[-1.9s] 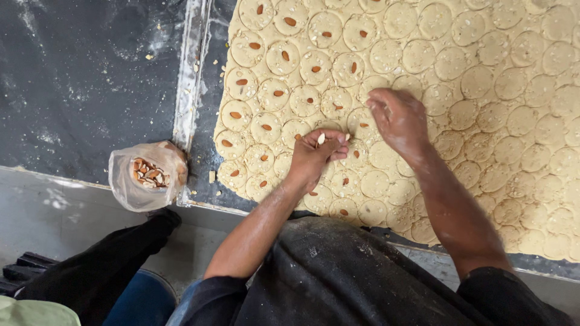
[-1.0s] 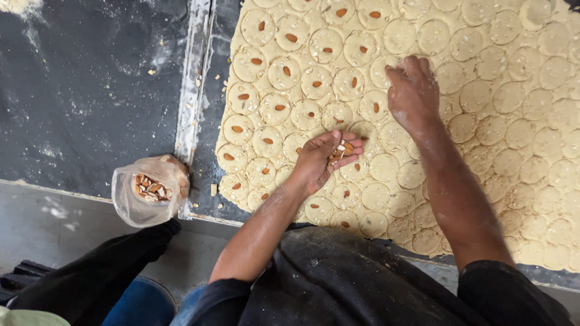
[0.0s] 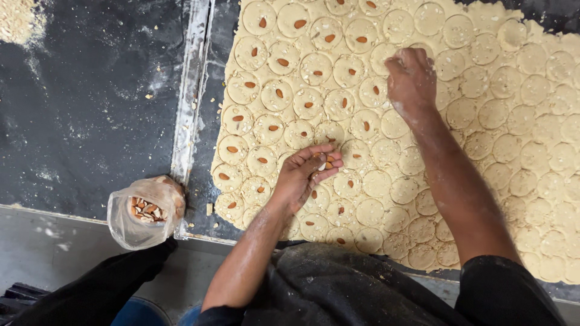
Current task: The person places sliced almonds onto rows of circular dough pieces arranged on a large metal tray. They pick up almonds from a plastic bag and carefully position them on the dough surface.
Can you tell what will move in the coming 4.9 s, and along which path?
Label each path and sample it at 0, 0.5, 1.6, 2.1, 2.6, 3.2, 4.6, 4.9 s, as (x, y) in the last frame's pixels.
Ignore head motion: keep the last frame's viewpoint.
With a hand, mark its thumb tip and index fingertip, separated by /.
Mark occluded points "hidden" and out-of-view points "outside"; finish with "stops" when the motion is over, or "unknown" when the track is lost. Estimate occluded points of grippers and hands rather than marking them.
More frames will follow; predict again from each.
handful of sliced almonds: (324, 163) (329, 156) (324, 144) (326, 147) (327, 143) (339, 164) (324, 166) (319, 168)
almond slice: (388, 62) (406, 73) stops
almond slice: hidden hidden (346, 166) (419, 42) (448, 43) stops
almond slice: hidden hidden hidden hidden (357, 153) (455, 30) (442, 28) (442, 28)
left hand: (323, 157)/(331, 147) (327, 143)/(338, 134) (334, 141)/(338, 136) (331, 146)/(335, 139) (334, 142)/(334, 135) (333, 153)/(353, 148) (333, 165)/(335, 160) (336, 169)/(335, 162)
right hand: (391, 74)/(386, 67) (346, 156)/(338, 142) (357, 132)/(353, 126) (419, 34)/(424, 30) (358, 130)/(351, 126) (449, 30)/(448, 26) (418, 64)/(422, 57) (416, 59)/(424, 55)

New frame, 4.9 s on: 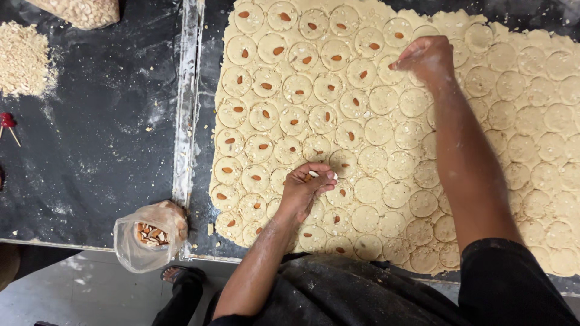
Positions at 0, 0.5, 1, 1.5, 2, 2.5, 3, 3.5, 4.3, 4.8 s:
handful of sliced almonds: (313, 176) (315, 174) (314, 178) (306, 176) (315, 187) (314, 192) (310, 206) (303, 200) (292, 209) (297, 218)
almond slice: (392, 66) (368, 63) (368, 63) (368, 63) (368, 63) (368, 63) (368, 63) (368, 63) hidden hidden
almond slice: hidden hidden (374, 94) (354, 88) stops
almond slice: hidden hidden hidden hidden (364, 118) (343, 122) stops
almond slice: hidden hidden hidden hidden hidden hidden hidden (324, 156) (312, 161) (312, 161)
left hand: (328, 175)/(327, 169) (329, 172)/(329, 166) (324, 177)/(328, 169) (321, 171)/(321, 170) (312, 177)/(326, 170) (311, 179)/(324, 176) (315, 191)/(323, 188) (303, 195)/(312, 190) (293, 206)/(303, 195) (304, 214)/(308, 212)
right hand: (396, 64)/(403, 60) (338, 179)/(334, 169) (378, 96)/(372, 92) (331, 181)/(326, 173) (368, 121)/(365, 115) (328, 183)/(322, 176) (325, 192)/(321, 187) (342, 154)/(339, 148) (333, 180)/(330, 174) (306, 221)/(301, 211)

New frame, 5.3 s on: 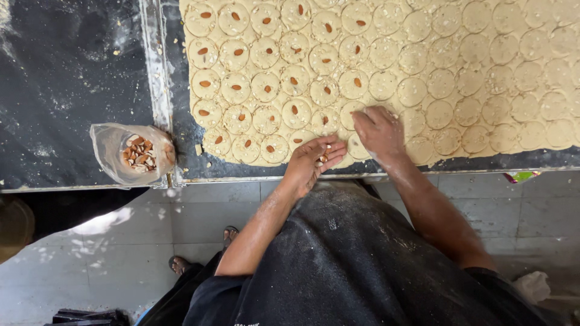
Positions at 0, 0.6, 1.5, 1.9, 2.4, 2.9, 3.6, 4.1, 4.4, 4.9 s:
handful of sliced almonds: (324, 156) (325, 175) (326, 172) (335, 171) (334, 162) (352, 153) (358, 145) (360, 147) (364, 138) (369, 133)
almond slice: (353, 114) (342, 105) stops
almond slice: hidden hidden (382, 157) (377, 153) (369, 147) stops
almond slice: hidden hidden hidden (364, 178) (396, 113) (389, 107) (375, 98) stops
left hand: (323, 143)/(337, 137) (328, 159)/(342, 155) (339, 174)/(341, 169) (346, 173)/(348, 168) (338, 152)/(347, 141) (351, 145)/(358, 128) (360, 140)/(367, 126) (355, 133)/(368, 121) (357, 120)/(372, 106) (372, 123)/(376, 114)
right hand: (357, 117)/(357, 115) (340, 173)/(336, 162) (382, 157)/(383, 153) (367, 163)/(369, 161) (394, 116)/(397, 112) (370, 124)/(371, 119) (388, 83)/(387, 82) (388, 93)/(384, 88) (376, 128)/(367, 118) (384, 122)/(376, 116)

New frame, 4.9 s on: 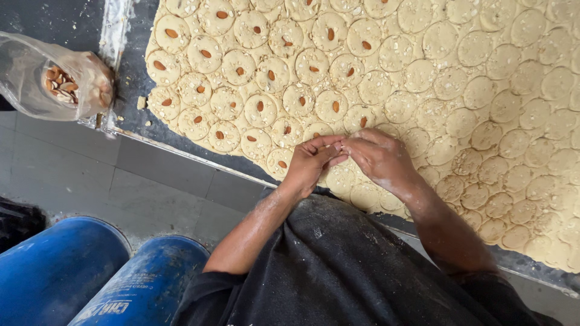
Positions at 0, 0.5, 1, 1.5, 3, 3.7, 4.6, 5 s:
handful of sliced almonds: (330, 154) (331, 152) (331, 155) (338, 144) (345, 127) (347, 125) (343, 122) (343, 114)
almond slice: hidden (382, 91) (377, 91) (386, 105) stops
almond slice: hidden hidden hidden hidden hidden (436, 21) (459, 10) (459, 10)
left hand: (336, 146)/(344, 138) (333, 142)/(341, 140) (326, 148)/(341, 139) (338, 139)/(344, 130) (353, 118)/(362, 109) (336, 99)/(366, 98) (353, 119)/(359, 108) (356, 110)/(358, 103)
right hand: (348, 150)/(343, 142) (385, 95)/(386, 94) (379, 104)/(378, 98) (352, 134)/(349, 124) (391, 89)/(390, 84) (431, 20)/(437, 23) outside (462, 10)/outside

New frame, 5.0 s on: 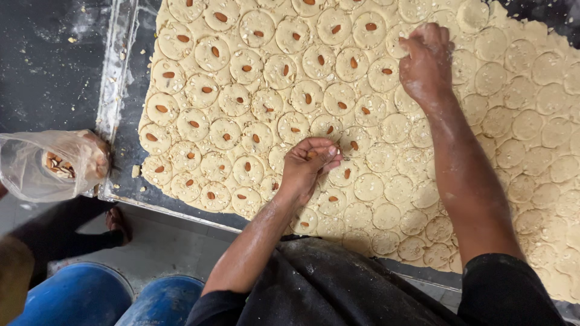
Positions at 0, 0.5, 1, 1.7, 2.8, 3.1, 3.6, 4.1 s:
handful of sliced almonds: (319, 155) (324, 144) (322, 158) (335, 155) (340, 157) (340, 160) (336, 162) (335, 167)
almond slice: hidden hidden (426, 4) (408, 5) stops
almond slice: hidden hidden hidden hidden hidden hidden (402, 86) (432, 34)
left hand: (330, 150)/(331, 144) (326, 135)/(333, 131) (322, 148)/(336, 136) (323, 139)/(351, 133) (327, 126)/(360, 130) (330, 133)/(357, 134) (343, 156)/(356, 138) (345, 165)/(348, 153)
right hand: (410, 59)/(402, 47) (357, 116)/(356, 114) (435, 9)/(433, 13) (337, 176)/(331, 168) (351, 162)/(344, 153) (347, 167)/(342, 154) (401, 95)/(399, 89) (436, 33)/(442, 32)

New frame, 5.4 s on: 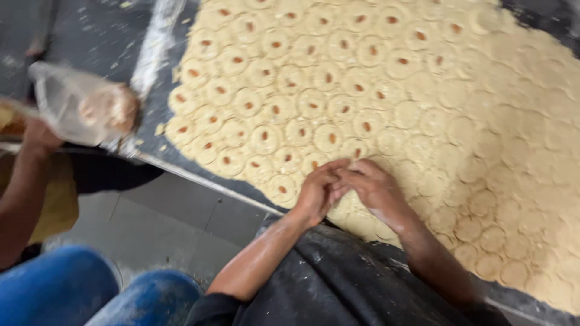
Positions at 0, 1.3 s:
right hand: (354, 182)/(340, 171) (420, 103)/(428, 98)

